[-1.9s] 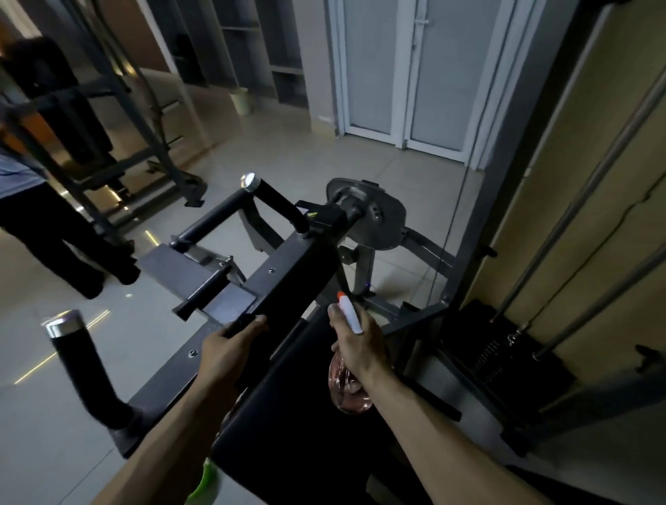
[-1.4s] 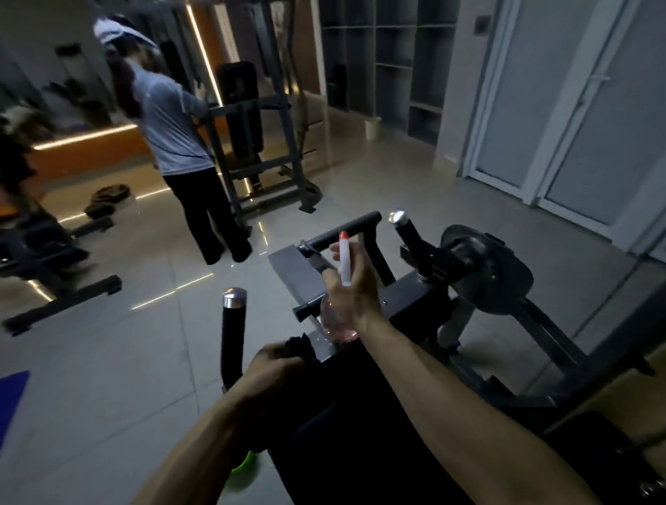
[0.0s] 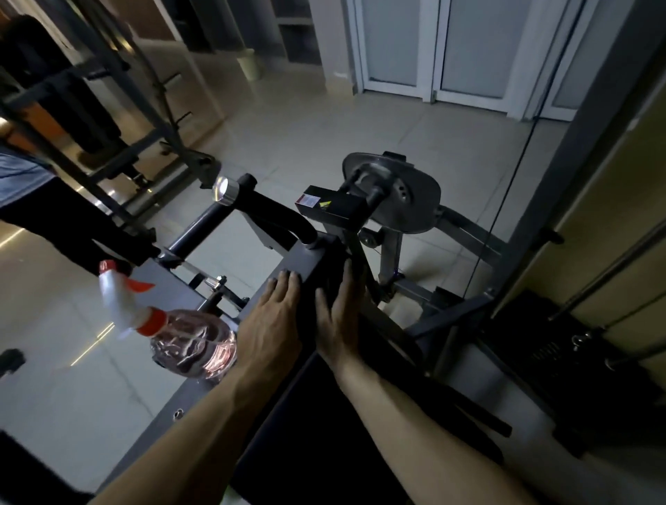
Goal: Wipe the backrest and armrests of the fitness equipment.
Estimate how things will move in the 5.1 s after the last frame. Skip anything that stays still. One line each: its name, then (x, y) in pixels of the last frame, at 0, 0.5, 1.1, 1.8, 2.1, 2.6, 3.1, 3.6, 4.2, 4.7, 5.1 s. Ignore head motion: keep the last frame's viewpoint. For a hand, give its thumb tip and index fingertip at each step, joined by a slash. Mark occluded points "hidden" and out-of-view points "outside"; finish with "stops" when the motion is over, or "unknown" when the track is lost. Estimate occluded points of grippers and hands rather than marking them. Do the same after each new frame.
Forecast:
dark cleaning cloth: (333, 283) (332, 310) (331, 318) (323, 344) (371, 272) (328, 316) (335, 313) (354, 301) (318, 372) (304, 376) (314, 318)
left hand: (298, 318)/(291, 263) (304, 323)/(291, 264) (306, 324)/(292, 264) (304, 326)/(293, 266) (300, 341)/(287, 281) (274, 394)/(292, 351) (273, 395)/(296, 344) (274, 387)/(295, 340) (282, 391)/(302, 337) (272, 428)/(282, 368) (259, 447)/(261, 401)
right hand: (318, 287)/(344, 261) (327, 306)/(344, 282) (320, 316)/(335, 295) (312, 342)/(317, 317) (358, 274)/(374, 262) (317, 324)/(317, 295) (324, 315)/(330, 291) (346, 302)/(363, 289) (306, 382)/(309, 361) (298, 380)/(298, 352) (308, 328)/(316, 304)

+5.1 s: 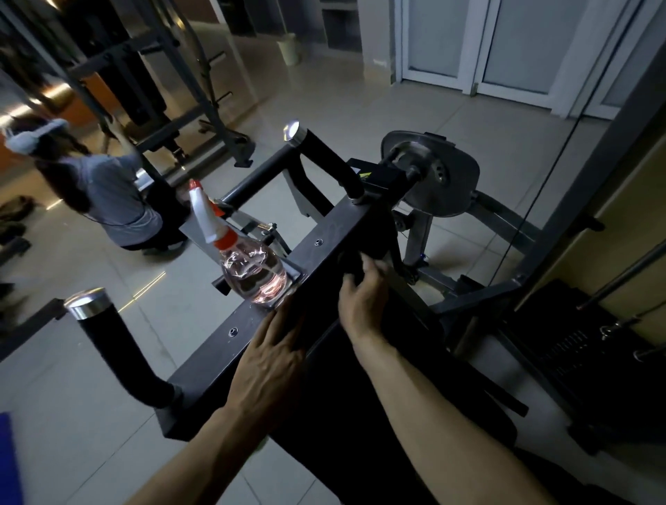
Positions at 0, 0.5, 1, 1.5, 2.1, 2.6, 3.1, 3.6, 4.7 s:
dark cleaning cloth: (355, 267) (368, 265) (375, 282) (375, 278) (327, 319) (316, 324) (322, 336) (331, 347) (296, 361)
left hand: (300, 369)/(304, 331) (305, 377)/(307, 344) (310, 384)/(309, 322) (309, 393)/(307, 327) (267, 381)/(257, 337) (273, 376)/(253, 333) (264, 384)/(251, 333) (259, 381)/(251, 333) (257, 386)/(248, 331)
right hand: (349, 275)/(357, 254) (361, 272)/(372, 251) (367, 297)/(388, 285) (365, 289)/(385, 275) (313, 322)/(326, 299) (306, 329)/(310, 304) (307, 341)/(318, 317) (315, 356)/(324, 341) (279, 370)/(279, 345)

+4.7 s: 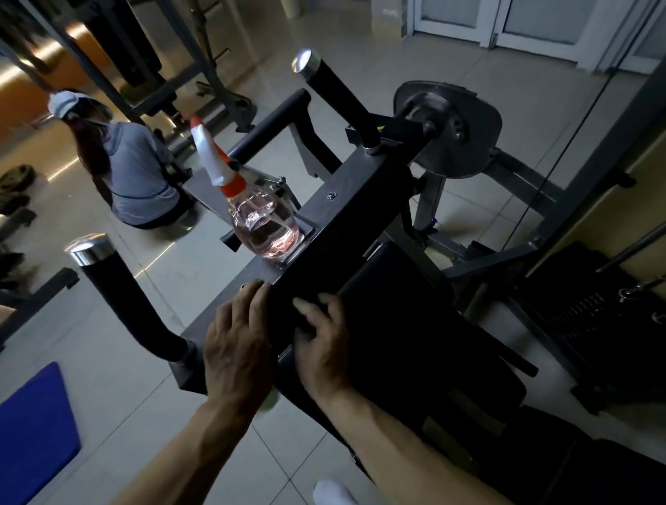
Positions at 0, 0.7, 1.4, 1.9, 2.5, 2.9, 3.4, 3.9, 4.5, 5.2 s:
dark cleaning cloth: (309, 318) (289, 343) (357, 284) (339, 314) (339, 306) (306, 331) (301, 321) (272, 360) (301, 322) (310, 342)
left hand: (270, 342)/(260, 287) (243, 369)/(236, 326) (246, 367)/(239, 321) (245, 362)/(238, 320) (245, 363)/(237, 320) (240, 361)/(237, 318) (241, 370)/(237, 318) (210, 392)/(203, 344) (204, 383)/(188, 345) (208, 382)/(185, 344)
right hand: (292, 326)/(292, 301) (275, 343)/(267, 323) (340, 295)/(357, 284) (317, 323)/(333, 313) (325, 324)/(347, 311) (297, 338)/(309, 314) (297, 326)/(297, 299) (269, 364)/(265, 340) (284, 322)/(308, 303) (296, 352)/(317, 337)

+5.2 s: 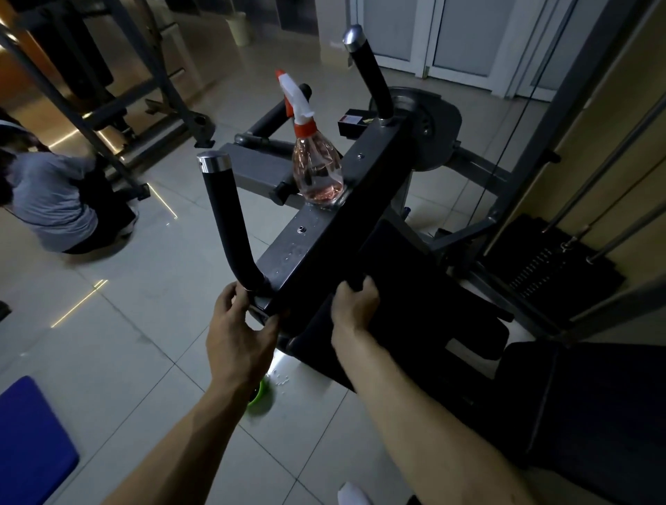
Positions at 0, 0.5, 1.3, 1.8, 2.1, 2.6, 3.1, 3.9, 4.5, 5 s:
clear pink spray bottle with white and red trigger: (314, 154) (314, 154) (314, 154) (314, 154) (314, 154) (314, 154) (314, 154) (314, 156) (264, 119) (141, 181)
dark cleaning cloth: (354, 281) (352, 288) (285, 356) (263, 339) (235, 304) (244, 304) (236, 292) (198, 219) (182, 139) (79, 189)
left hand: (282, 310)/(258, 277) (281, 310)/(257, 278) (254, 332)/(282, 340) (270, 343)/(263, 336) (235, 312)/(234, 304) (252, 317)/(234, 301) (238, 304)/(231, 287) (184, 216)/(191, 209) (171, 131)/(182, 125) (70, 181)/(86, 180)
right hand: (345, 290)/(357, 279) (340, 293)/(355, 283) (290, 341)/(282, 337) (272, 272)/(296, 295) (280, 269)/(290, 294) (270, 262)/(292, 290) (278, 262)/(288, 290) (294, 180)/(331, 150) (207, 73)/(235, 70) (79, 156)/(85, 148)

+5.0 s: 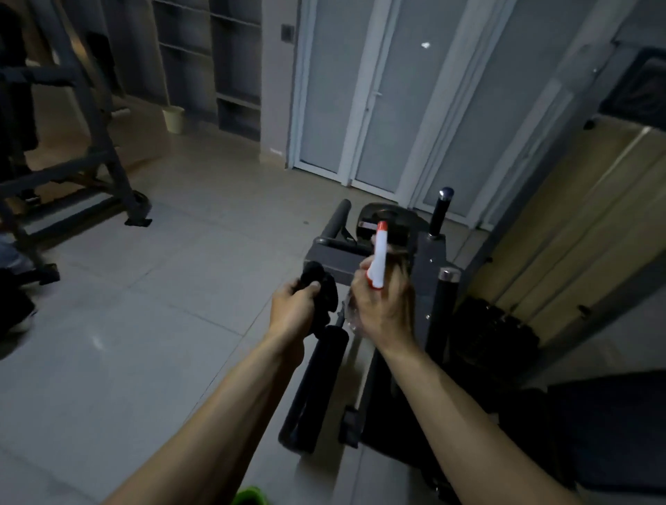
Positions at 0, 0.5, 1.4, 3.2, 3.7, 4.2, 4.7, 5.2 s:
clear pink spray bottle with white and red trigger: (369, 286) (379, 359) (316, 345) hidden (341, 394) (352, 424) (372, 463) (371, 486)
dark cleaning cloth: (319, 293) (369, 314) (357, 312) hidden (403, 336) (399, 358) (395, 384) (415, 397)
left hand: (317, 286)/(321, 285) (371, 311)/(380, 311) (362, 310)/(361, 314) unknown
right hand: (362, 270)/(368, 264) (392, 313)/(406, 316) (349, 320)/(347, 329) unknown

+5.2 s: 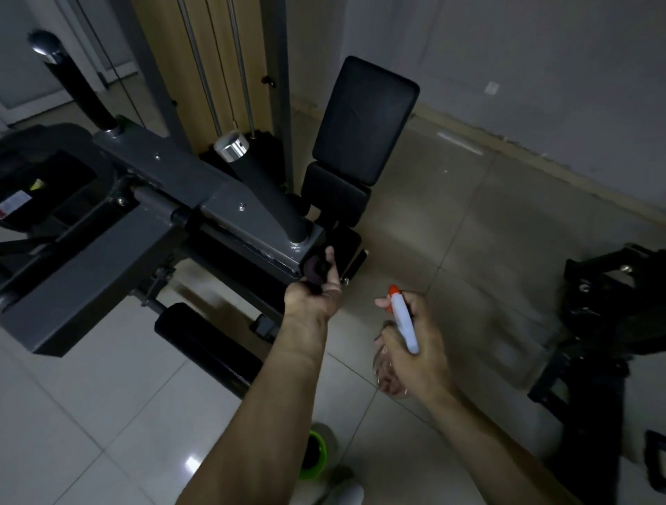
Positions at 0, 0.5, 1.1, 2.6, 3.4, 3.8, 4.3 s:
clear pink spray bottle with white and red trigger: (393, 350) (379, 338) (334, 323) (230, 369) outside outside (8, 221)
dark cleaning cloth: (315, 269) (313, 275) (299, 287) (223, 241) outside outside (36, 181)
left hand: (313, 270)/(327, 253) (307, 270)/(329, 262) (290, 280)/(300, 272) (228, 247)/(232, 240) outside outside (49, 169)/(36, 169)
right hand: (390, 325)/(387, 300) (377, 316)/(371, 292) (335, 303)/(322, 274) (234, 343)/(232, 319) outside outside (35, 151)/(65, 163)

